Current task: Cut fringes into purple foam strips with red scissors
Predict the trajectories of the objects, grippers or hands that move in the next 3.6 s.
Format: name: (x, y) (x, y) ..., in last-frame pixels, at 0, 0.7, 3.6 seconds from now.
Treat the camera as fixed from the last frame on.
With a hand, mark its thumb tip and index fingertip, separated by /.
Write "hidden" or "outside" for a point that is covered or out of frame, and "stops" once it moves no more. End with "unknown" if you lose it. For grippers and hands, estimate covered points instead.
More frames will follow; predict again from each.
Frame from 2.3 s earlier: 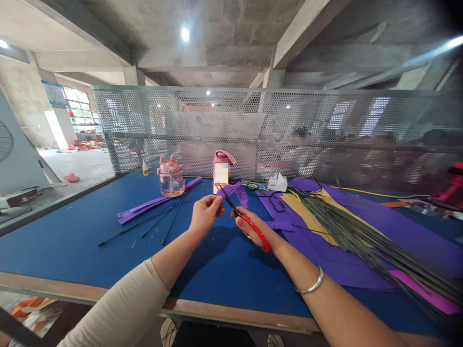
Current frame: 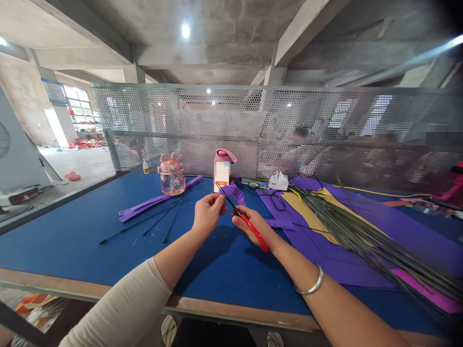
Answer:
purple foam strip: (234, 191) (231, 194) (166, 196)
left hand: (227, 195)/(225, 199) (225, 196)/(225, 201) (149, 199)/(147, 183)
right hand: (231, 218)/(233, 219) (228, 219)/(233, 220) (194, 190)/(190, 187)

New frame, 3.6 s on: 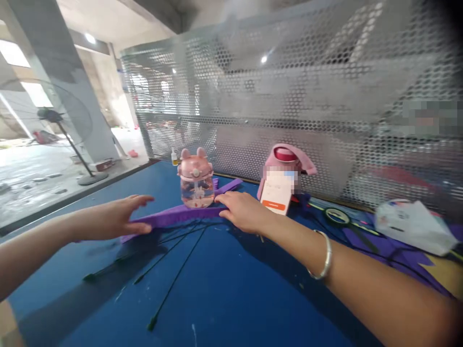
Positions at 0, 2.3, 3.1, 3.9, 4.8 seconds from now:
purple foam strip: (177, 217) (110, 244) stops
purple foam strip: hidden (199, 194) (200, 195) outside outside
clear bottle with pink eared lid: (196, 179) hidden (160, 186) (99, 245) (99, 245)
right hand: (221, 213)/(216, 206) (208, 221)/(207, 207) (202, 220)/(195, 217) unknown

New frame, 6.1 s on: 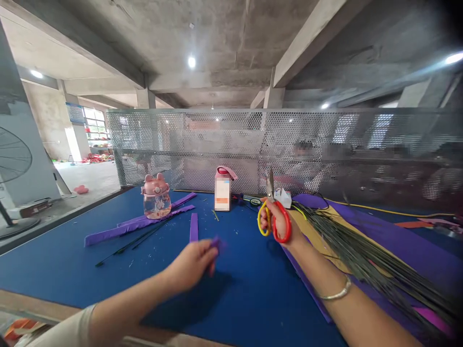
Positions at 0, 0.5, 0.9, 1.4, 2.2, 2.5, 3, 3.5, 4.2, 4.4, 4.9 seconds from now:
scissors with red and yellow handles: (273, 206) (246, 237) (245, 245) stops
left hand: (220, 249)/(220, 262) (223, 222)/(222, 226) (226, 226)/(224, 235) (230, 232)/(228, 243) (229, 231)/(227, 245) (230, 231)/(227, 244) (229, 231)/(227, 243) (226, 226)/(224, 236) (227, 227)/(227, 235) (228, 228)/(227, 238) (229, 230)/(227, 241)
right hand: (265, 200)/(262, 203) (241, 251)/(240, 230) (236, 260)/(238, 240) (238, 262)/(238, 241) (239, 257)/(243, 241) (241, 254)/(243, 241) (241, 253)/(243, 239) (240, 262)/(240, 236) (240, 263)/(239, 236) (240, 263)/(239, 238) (240, 259)/(242, 242)

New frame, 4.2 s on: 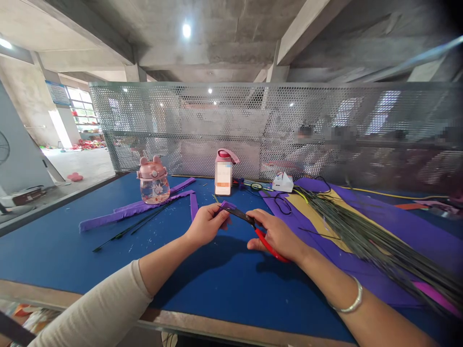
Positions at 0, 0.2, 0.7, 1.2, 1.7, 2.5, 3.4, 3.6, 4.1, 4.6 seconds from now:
scissors with red and yellow handles: (255, 226) (256, 227) (258, 227) (258, 228) (258, 224) (264, 217) (257, 230) stops
purple foam strip: (195, 209) (195, 209) (195, 210) (195, 211) (194, 210) (228, 214) (230, 210) stops
left hand: (232, 210)/(230, 219) (233, 212)/(231, 221) (233, 213)/(231, 225) (233, 213)/(231, 224) (231, 210)/(229, 218) (229, 212)/(228, 213) (236, 218)/(234, 227) (236, 219)/(234, 231) (236, 218)/(232, 228) (235, 218)/(231, 227)
right hand: (244, 245)/(243, 219) (245, 246)/(244, 221) (245, 242)/(246, 225) (246, 238)/(247, 227) (250, 239)/(250, 218) (252, 224)/(253, 213) (247, 247)/(242, 226) (246, 246)/(243, 228) (246, 244)/(248, 232) (246, 240)/(249, 233)

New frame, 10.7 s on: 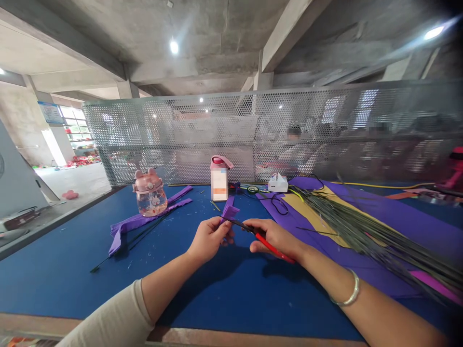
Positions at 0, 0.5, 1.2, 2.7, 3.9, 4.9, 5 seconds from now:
right hand: (245, 250)/(242, 234) (247, 241)/(244, 235) (260, 240)/(245, 235) (246, 245)/(246, 237) (248, 245)/(238, 232) stops

